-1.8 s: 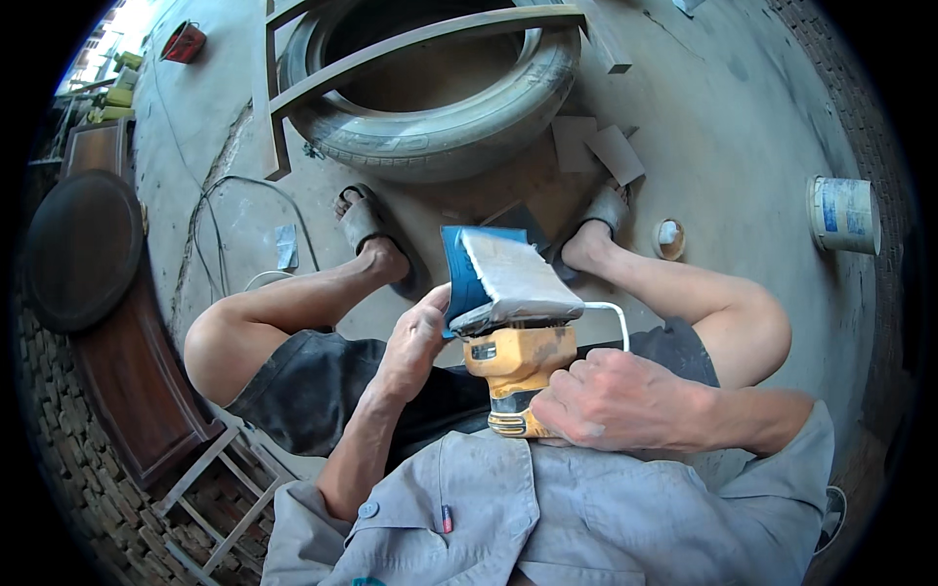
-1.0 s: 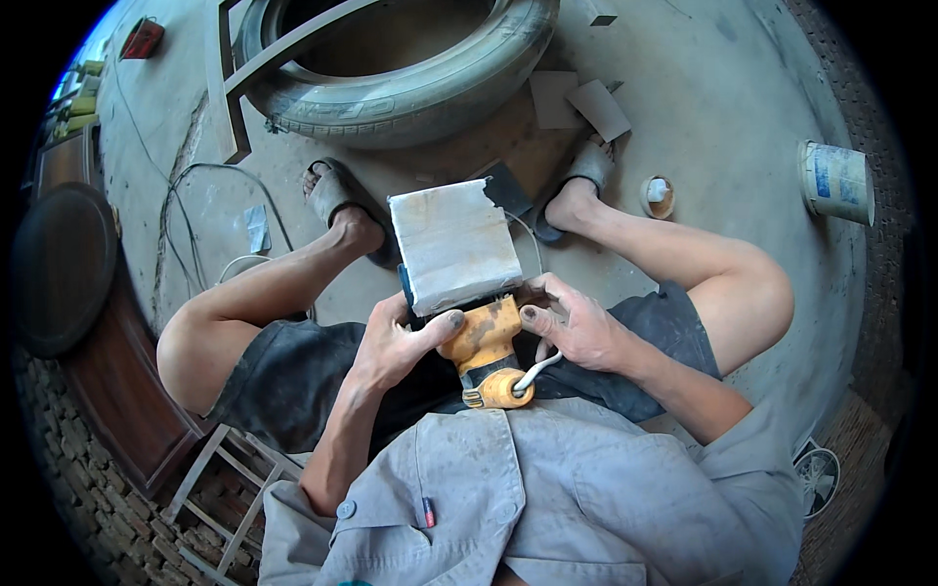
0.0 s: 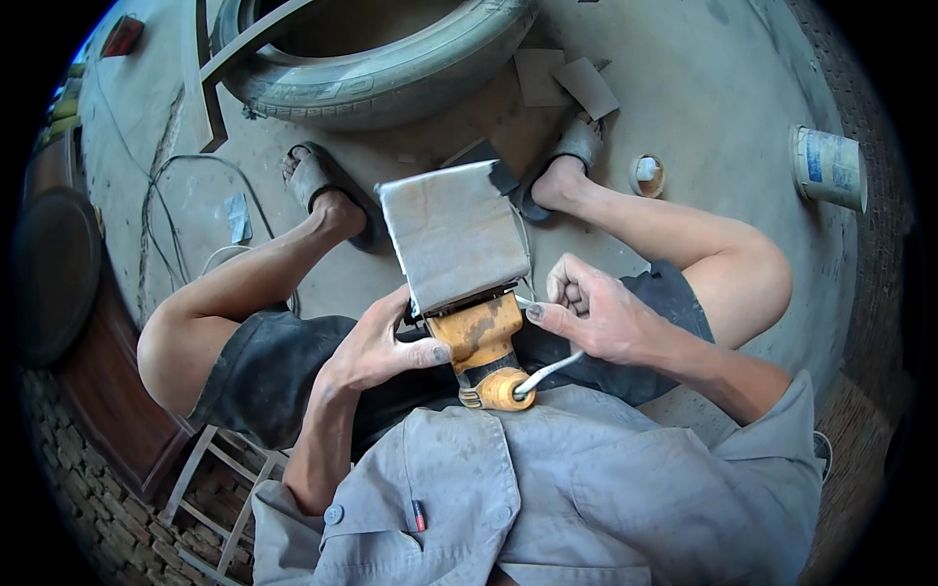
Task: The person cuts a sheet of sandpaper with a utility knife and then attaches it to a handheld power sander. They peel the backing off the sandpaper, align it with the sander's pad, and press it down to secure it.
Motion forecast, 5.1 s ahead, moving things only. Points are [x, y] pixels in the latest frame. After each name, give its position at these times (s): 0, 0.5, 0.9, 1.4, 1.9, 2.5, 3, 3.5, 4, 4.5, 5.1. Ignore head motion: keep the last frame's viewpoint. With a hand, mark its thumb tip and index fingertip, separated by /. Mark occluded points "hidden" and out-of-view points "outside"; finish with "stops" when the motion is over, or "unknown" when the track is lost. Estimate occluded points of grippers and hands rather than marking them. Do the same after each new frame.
yellow handheld power sander: [478, 337] [483, 328] [480, 321] [483, 322] [481, 318] [476, 320] [485, 313] [487, 312] [488, 317] [481, 331] [479, 335]
white sandpaper sheet: [454, 236] [453, 219] hidden hidden hidden hidden hidden hidden hidden [472, 268] [475, 279]
left hand: [449, 351]/[448, 285] [459, 339]/[453, 275] [472, 323]/[460, 275] [473, 319]/[461, 282] [468, 315]/[458, 266] [475, 313]/[464, 261] [481, 311]/[472, 267] [478, 313]/[469, 271] [478, 311]/[466, 272] [429, 288]/[454, 282] [455, 290]/[449, 279]
right hand: [537, 308]/[563, 305] [517, 278]/[523, 251] [528, 264]/[532, 249] [524, 268]/[537, 263] [553, 254]/[553, 248] [491, 269]/[479, 261] [505, 267]/[507, 261] [577, 225]/[572, 216] [553, 194]/[546, 210] [506, 252]/[535, 287] [504, 276]/[507, 275]

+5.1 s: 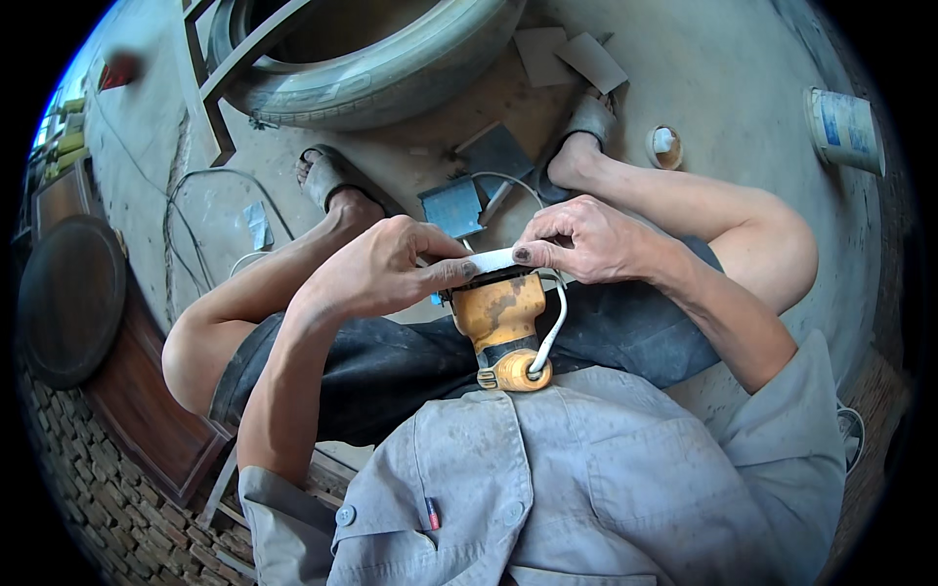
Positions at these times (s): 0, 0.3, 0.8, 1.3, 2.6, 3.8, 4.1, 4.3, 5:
white sandpaper sheet: [491, 261] [492, 261] [492, 264] [495, 261] [492, 270] [495, 267] [479, 270] [493, 266] [470, 268]
right hand: [520, 254]/[525, 254] [523, 260]/[521, 252] [524, 263]/[519, 254] [527, 261]/[518, 251] [541, 263]/[518, 256] [538, 191]/[509, 196] [519, 217]/[501, 229] [525, 192]/[505, 197] [497, 257]/[496, 247]

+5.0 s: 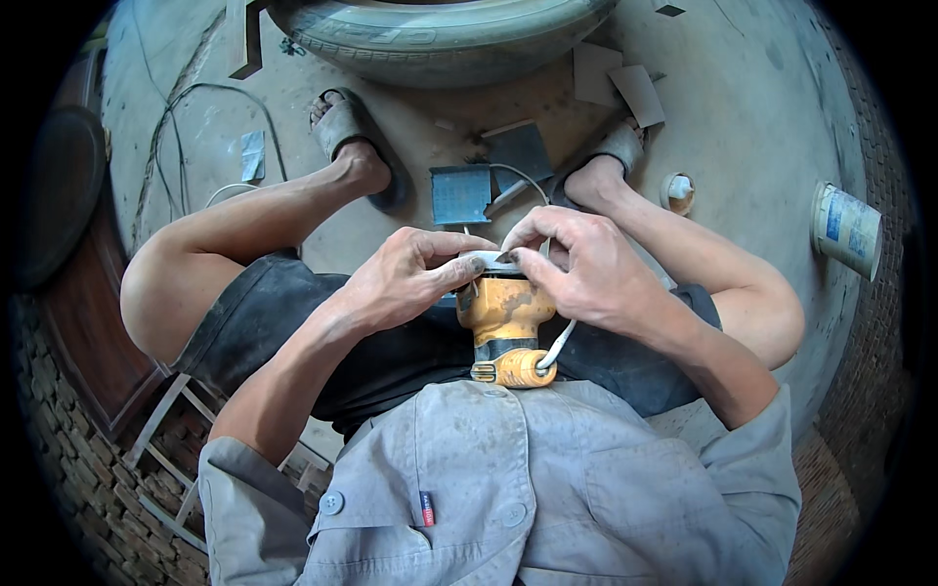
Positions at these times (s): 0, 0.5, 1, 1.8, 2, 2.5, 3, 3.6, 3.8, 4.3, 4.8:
white sandpaper sheet: [491, 261] [485, 259] [481, 261] [480, 259] [509, 261] stops
right hand: [526, 258]/[524, 247] [513, 262]/[520, 252] [506, 261]/[513, 252] [503, 258]/[502, 250] [583, 218]/[552, 205] [587, 237]/[571, 236] [590, 236]/[569, 237] [567, 261]/[568, 259] stops

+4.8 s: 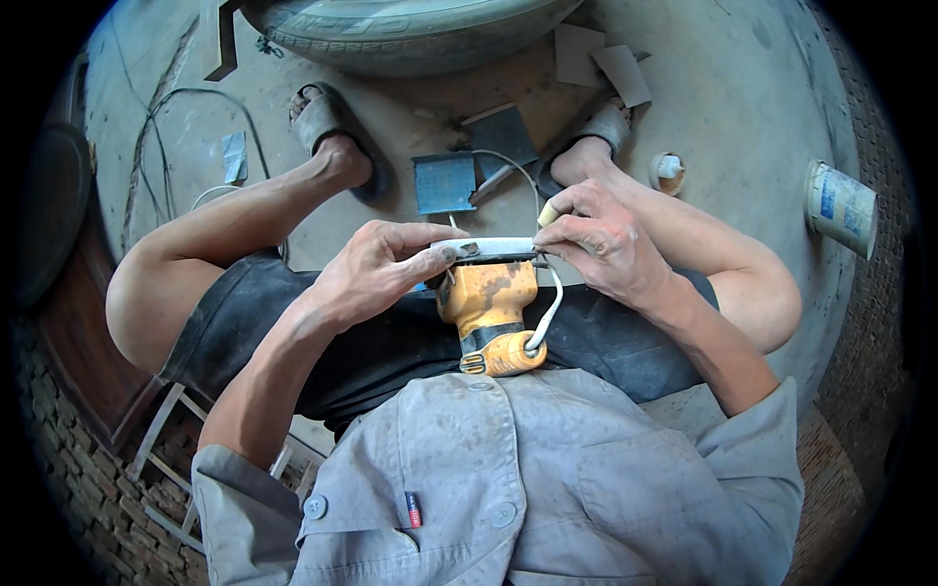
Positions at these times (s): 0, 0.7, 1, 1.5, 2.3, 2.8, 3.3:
yellow handheld power sander: [490, 300] [491, 308] [485, 309] [480, 308] [482, 311] [480, 291] [476, 257]
left hand: [462, 254]/[465, 244] [454, 266]/[463, 255] [472, 215]/[438, 250] [499, 246]/[472, 249] [498, 250]/[472, 255] [487, 266]/[481, 247] [493, 211]/[483, 217]
right hand: [552, 248]/[550, 240] [545, 259]/[519, 242] [545, 258]/[516, 237] [533, 251]/[506, 235] [529, 276]/[506, 249] [576, 221]/[538, 165] [501, 314]/[463, 313]

